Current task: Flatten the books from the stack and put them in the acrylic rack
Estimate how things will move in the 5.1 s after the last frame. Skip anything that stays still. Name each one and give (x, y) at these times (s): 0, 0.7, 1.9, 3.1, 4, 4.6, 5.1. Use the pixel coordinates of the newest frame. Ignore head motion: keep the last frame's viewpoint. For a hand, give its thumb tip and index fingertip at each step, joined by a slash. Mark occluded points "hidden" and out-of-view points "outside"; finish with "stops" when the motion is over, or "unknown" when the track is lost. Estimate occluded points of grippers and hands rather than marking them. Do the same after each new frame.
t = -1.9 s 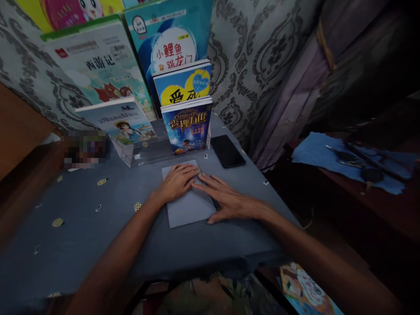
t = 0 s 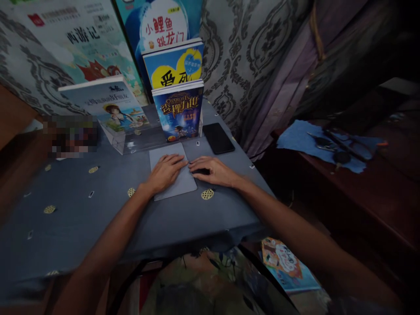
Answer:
plain grey book: (172, 171) (172, 169) (170, 171) (143, 168) (74, 101) (98, 104) (99, 101)
left hand: (179, 168)/(189, 163) (186, 187)/(198, 188) (151, 199)/(163, 192) (130, 160)/(134, 154) (83, 112)/(86, 101) (95, 112)/(94, 107) (95, 111)/(99, 109)
right hand: (192, 175)/(187, 174) (195, 173)/(190, 176) (191, 187)/(186, 175) (168, 159)/(165, 155) (131, 107)/(122, 94) (137, 119)/(135, 98) (136, 115)/(136, 94)

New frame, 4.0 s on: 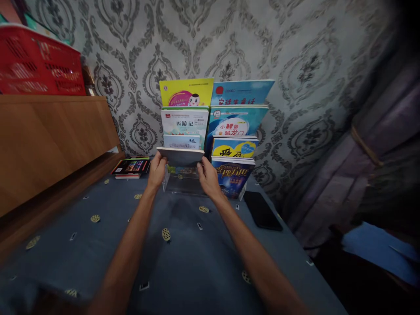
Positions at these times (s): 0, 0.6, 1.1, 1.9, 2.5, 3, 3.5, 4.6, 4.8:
left hand: (166, 157)/(169, 151) (167, 156)/(167, 153) (167, 156)/(168, 155) (169, 155)/(169, 155) (167, 155)/(165, 150) (169, 153)/(162, 141) (171, 151)/(162, 134) (149, 175)/(145, 167) (146, 178)/(141, 169)
right hand: (198, 164)/(193, 153) (192, 170)/(196, 155) (192, 166)/(197, 152) (195, 165)/(199, 153) (191, 167)/(195, 153) (195, 165)/(194, 155) (197, 165)/(192, 153) (221, 142)/(211, 140) (222, 143)/(212, 141)

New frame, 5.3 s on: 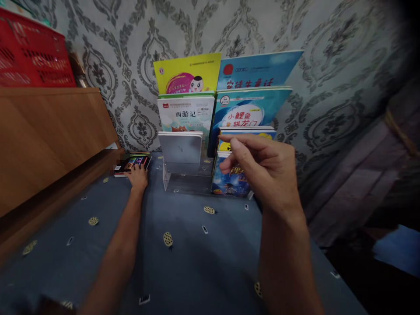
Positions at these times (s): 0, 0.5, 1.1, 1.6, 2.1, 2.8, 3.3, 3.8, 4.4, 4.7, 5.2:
red and black book with mask cover: (133, 164) (132, 180) (139, 212) (145, 209) (182, 233) (209, 251) (206, 242) (206, 242) (206, 248) (206, 246) (207, 244)
left hand: (147, 170)/(143, 165) (145, 191)/(144, 184) (149, 237)/(151, 221) (135, 205)/(134, 197) (169, 223)/(167, 211) (189, 209)/(199, 207) (183, 205)/(191, 200) (182, 206)/(192, 202) (190, 213)/(196, 206) (196, 220)/(198, 210) (203, 226)/(206, 215)
right hand: (230, 140)/(216, 137) (222, 149)/(210, 147) (198, 170)/(185, 166) (187, 230)/(180, 219) (208, 225)/(200, 218) (205, 232)/(197, 222) (176, 244)/(168, 238) (176, 235)/(172, 225) (197, 225)/(190, 213) (217, 232)/(203, 222) (219, 231)/(205, 223)

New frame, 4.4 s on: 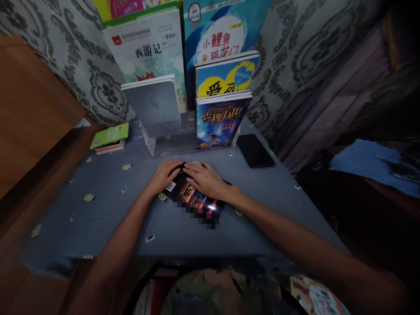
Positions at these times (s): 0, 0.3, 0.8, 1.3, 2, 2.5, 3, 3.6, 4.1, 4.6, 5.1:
red and black book with mask cover: (196, 193) (197, 192) (196, 191) (189, 185) (190, 183) (189, 183) (189, 183) (190, 183) (189, 184) (195, 222) (186, 214)
left hand: (179, 170)/(184, 163) (186, 174)/(187, 166) (192, 178)/(195, 169) (186, 172)/(189, 164) (206, 176)/(209, 171) (210, 185)/(214, 176) (211, 189)/(217, 181) (213, 208)/(218, 200) (205, 218)/(205, 191) (198, 256)/(207, 229) (175, 218)/(173, 207)
right hand: (187, 178)/(180, 170) (205, 180)/(193, 175) (208, 179)/(195, 175) (204, 174)/(192, 171) (219, 174)/(208, 173) (219, 175)/(211, 172) (219, 175)/(211, 171) (219, 175)/(212, 172) (214, 178)/(213, 175) (209, 189)/(211, 194) (216, 183)/(206, 193)

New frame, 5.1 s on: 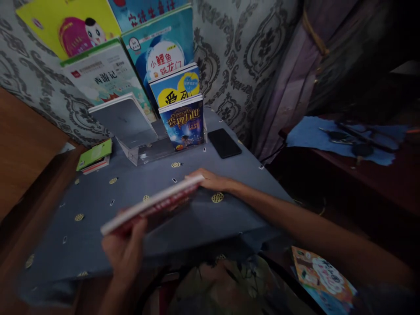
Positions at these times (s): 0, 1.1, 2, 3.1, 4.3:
red and black book with mask cover: (154, 208) (174, 194) (172, 195) stops
left hand: (143, 213)/(144, 205) (171, 172)/(172, 166) (178, 176)/(179, 166) (187, 181)/(190, 172) (189, 195)/(194, 186)
right hand: (183, 178)/(182, 190) (195, 165)/(189, 165) (187, 179)/(179, 174) (191, 173)/(191, 178) (190, 177)/(191, 179)

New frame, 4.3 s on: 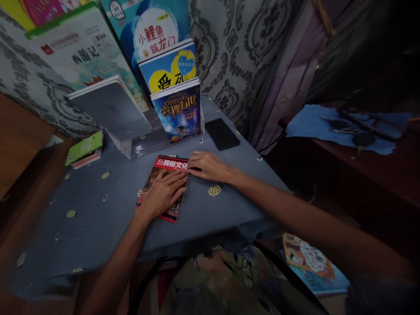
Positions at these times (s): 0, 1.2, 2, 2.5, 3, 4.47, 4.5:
red and black book with mask cover: (165, 186) (163, 186) (167, 187) (165, 179) (165, 169) stops
left hand: (185, 189)/(191, 180) (172, 230)/(180, 213) (146, 216)/(147, 198) (147, 198)/(143, 183) (175, 174)/(171, 168) (180, 177)/(181, 170) (180, 177)/(181, 170)
right hand: (187, 170)/(188, 172) (187, 196)/(178, 195) (191, 174)/(184, 171) (192, 170)/(186, 170) (194, 165)/(185, 165) (190, 173)/(183, 175) (190, 173)/(183, 174)

